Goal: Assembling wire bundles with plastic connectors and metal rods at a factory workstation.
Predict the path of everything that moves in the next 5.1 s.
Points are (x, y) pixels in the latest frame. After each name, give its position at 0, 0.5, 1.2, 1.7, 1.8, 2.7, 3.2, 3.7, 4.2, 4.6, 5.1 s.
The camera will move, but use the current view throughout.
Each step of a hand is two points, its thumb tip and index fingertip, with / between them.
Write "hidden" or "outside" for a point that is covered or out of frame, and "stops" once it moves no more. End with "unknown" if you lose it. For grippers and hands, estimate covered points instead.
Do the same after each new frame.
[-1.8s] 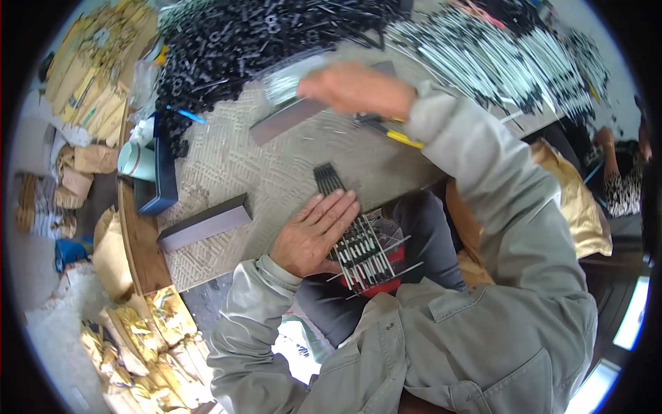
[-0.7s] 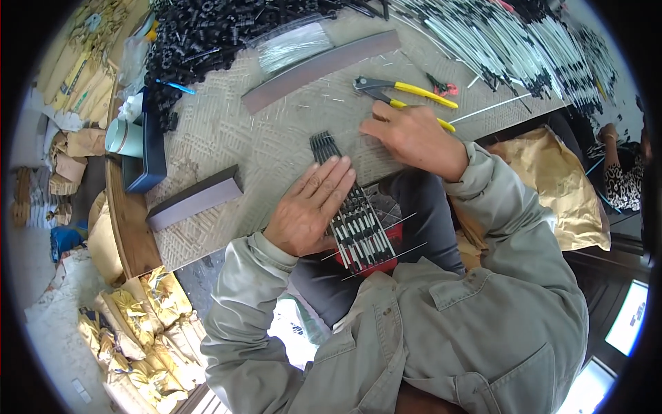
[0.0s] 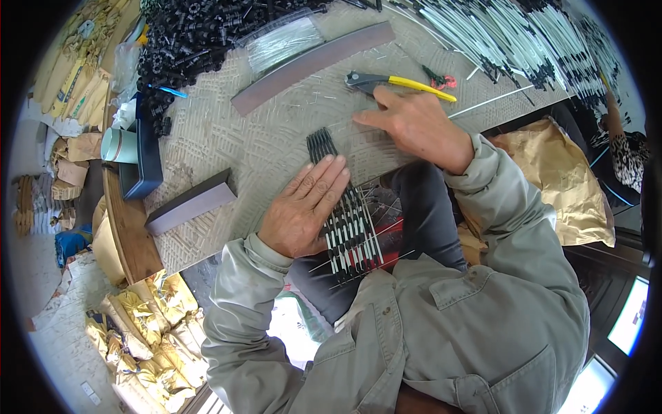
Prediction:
bundle of white rods with black tips: (344, 209) (346, 208) (342, 209) (342, 205) (341, 202) (343, 190) (362, 208) (410, 223) (420, 242) (416, 238) (432, 245)
black plastic ring connector: hidden hidden hidden hidden hidden hidden hidden hidden (156, 124) (213, 102) (289, 178)
left hand: (323, 210)/(345, 170) (324, 226)/(345, 170) (335, 236)/(349, 178) (346, 222)/(349, 175) (346, 219)/(348, 174) (356, 211)/(338, 170) (371, 226)/(360, 177) (422, 247)/(415, 226) (170, 130)/(158, 123) (216, 107)/(209, 97) (272, 173)/(282, 150)
right hand: (389, 122)/(362, 117) (383, 118)/(354, 117) (363, 140)/(349, 132) (348, 265)/(335, 249) (350, 260)/(335, 248) (354, 241)/(334, 154) (345, 241)/(328, 222) (398, 217)/(385, 209) (409, 227)/(397, 220) (403, 230)/(390, 222) (421, 237)/(407, 237)

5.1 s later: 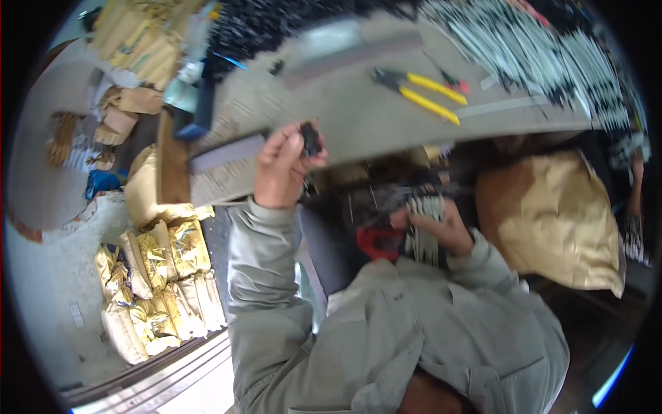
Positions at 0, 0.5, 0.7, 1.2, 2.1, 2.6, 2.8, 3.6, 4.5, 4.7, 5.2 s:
bundle of white rods with black tips: (424, 228) (417, 237) (414, 236) (414, 234) (414, 234) (416, 230) (417, 232) (415, 238) (409, 235) (411, 235) (409, 242)
black plastic ring connector: (309, 140) (362, 200) (364, 198) (365, 194) (374, 194) (384, 191) (386, 194) (385, 202) (377, 204) (380, 207) (380, 217)
left hand: (296, 131)/(309, 119) (344, 194)/(361, 181) (344, 193)/(361, 180) (345, 191)/(364, 177) (357, 192)/(371, 179) (384, 210)/(371, 180) (387, 215)/(377, 183) (386, 215)/(382, 194) (374, 214)/(374, 195) (375, 216)/(379, 196) (377, 228)/(379, 205)
right hand: (415, 217)/(403, 216) (401, 232)/(390, 216) (397, 233)/(386, 208) (398, 231)/(386, 204) (399, 229)/(386, 211) (402, 229)/(393, 203) (403, 231)/(395, 214) (401, 238)/(398, 214) (398, 230)/(401, 198) (400, 229)/(395, 212) (403, 232)/(399, 215)

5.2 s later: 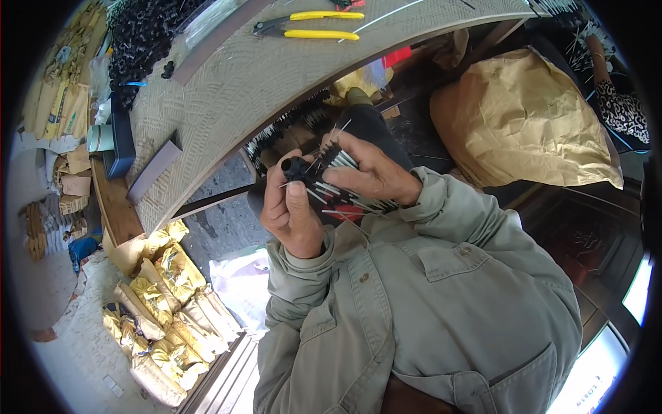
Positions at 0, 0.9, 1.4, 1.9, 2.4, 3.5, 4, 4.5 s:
bundle of white rods with black tips: (341, 186) (356, 194) (357, 200) (352, 203) (366, 182) (323, 186) (328, 188) (323, 193)
black plastic ring connector: (296, 169) (310, 189) (312, 199) (319, 206) (335, 174) (276, 185) (288, 181) (282, 194)
left hand: (293, 183)/(294, 156) (307, 205)/(309, 173) (299, 208)/(317, 180) (305, 218)/(320, 188) (327, 191)/(301, 143) (287, 197)/(280, 173) (298, 194)/(288, 168) (292, 201)/(283, 175)
right hand: (328, 177)/(320, 159) (342, 193)/(331, 175) (343, 207)/(331, 193) (349, 213)/(349, 199) (352, 205)/(366, 186) (320, 187)/(322, 180) (319, 195)/(323, 185) (317, 209)/(312, 182)

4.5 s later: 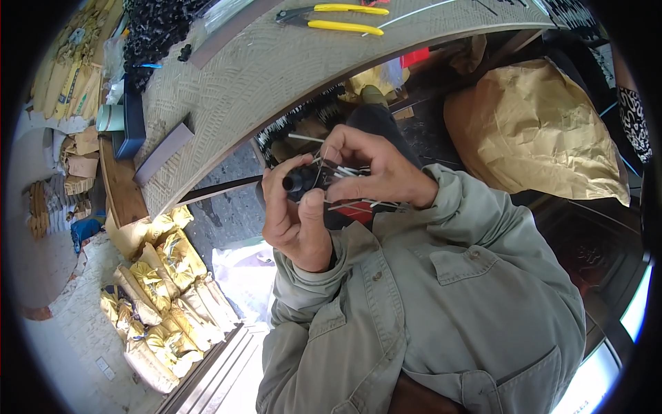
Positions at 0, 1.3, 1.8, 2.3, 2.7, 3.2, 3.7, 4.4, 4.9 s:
bundle of white rods with black tips: (341, 184) (341, 183) (343, 183) (343, 189) (351, 192) (353, 193) (357, 191) (367, 195) (293, 269)
black plastic ring connector: (299, 182) (301, 191) (298, 187) (300, 195) (313, 201) (311, 204) (325, 207) (343, 213) (250, 311)
left hand: (310, 190)/(302, 163) (322, 191)/(307, 162) (314, 197)/(303, 161) (315, 203)/(305, 167) (343, 209)/(317, 172) (334, 215)/(318, 172) (365, 201)/(325, 180) (373, 191)/(347, 186) (281, 287)/(254, 291)
right hand: (334, 201)/(331, 173) (353, 194)/(341, 175) (347, 185)/(344, 178) (350, 185)/(349, 180) (358, 198)/(359, 190) (356, 195)/(356, 189) (367, 200)/(363, 192) (387, 194)/(388, 180) (290, 149)/(287, 163)

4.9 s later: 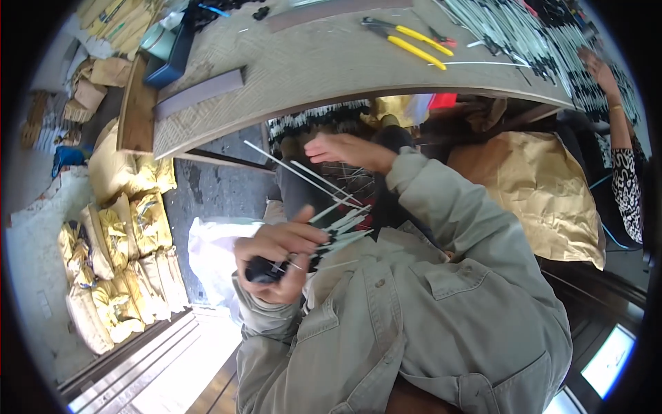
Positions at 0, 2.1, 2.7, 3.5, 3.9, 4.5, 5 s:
bundle of white rods with black tips: (326, 233) (274, 209) (294, 230) (288, 215) (290, 221) (293, 220) (293, 228)
black plastic ring connector: (262, 270) (270, 209) (280, 245) (275, 228) (276, 230) (283, 227) (286, 226)
yellow-handled cutting pliers: (405, 39) (338, 150) (360, 229) (352, 217) (349, 223) (350, 204) (363, 244)
left hand: (303, 252)/(276, 247) (288, 200)/(267, 189) (320, 264)/(306, 216) (316, 251)/(300, 205) (317, 259)/(303, 209) (328, 242)/(299, 198) (306, 283)/(316, 202)
right hand: (323, 137)/(311, 151) (322, 120)/(331, 122) (362, 205)/(371, 240) (401, 252)/(354, 207) (407, 238)/(358, 217) (373, 203)/(350, 189) (391, 256)/(403, 281)

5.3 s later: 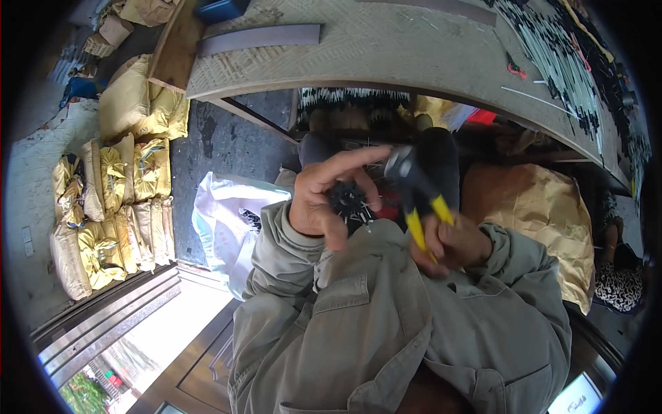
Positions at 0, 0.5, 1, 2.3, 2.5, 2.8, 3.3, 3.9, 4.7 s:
bundle of white rods with black tips: (352, 205) (369, 199) (333, 218) (331, 214) (331, 215) (346, 224) (352, 224) (356, 222) (342, 213)
black plastic ring connector: (346, 197) (385, 211) (318, 223) (317, 217) (318, 219) (337, 235) (338, 231) (340, 239) (326, 225)
yellow-handled cutting pliers: (422, 202) (399, 149) (395, 184) (407, 190) (406, 196) (419, 225) (419, 231) (420, 235) (406, 193)
left hand: (325, 261)/(377, 149) (415, 246)/(321, 167) (359, 213)/(344, 202) (357, 212)/(343, 203) (356, 211)/(343, 203) (375, 241)/(354, 196) (374, 266)/(373, 208) (372, 274)/(375, 211) (378, 252)/(356, 192)
right hand: (441, 235)/(443, 264) (378, 182)/(366, 174) (404, 182)/(407, 172) (399, 166)/(408, 161) (414, 187)/(413, 176) (438, 233)/(448, 240) (440, 231)/(427, 188) (454, 249)/(419, 241) (445, 188)/(439, 157)

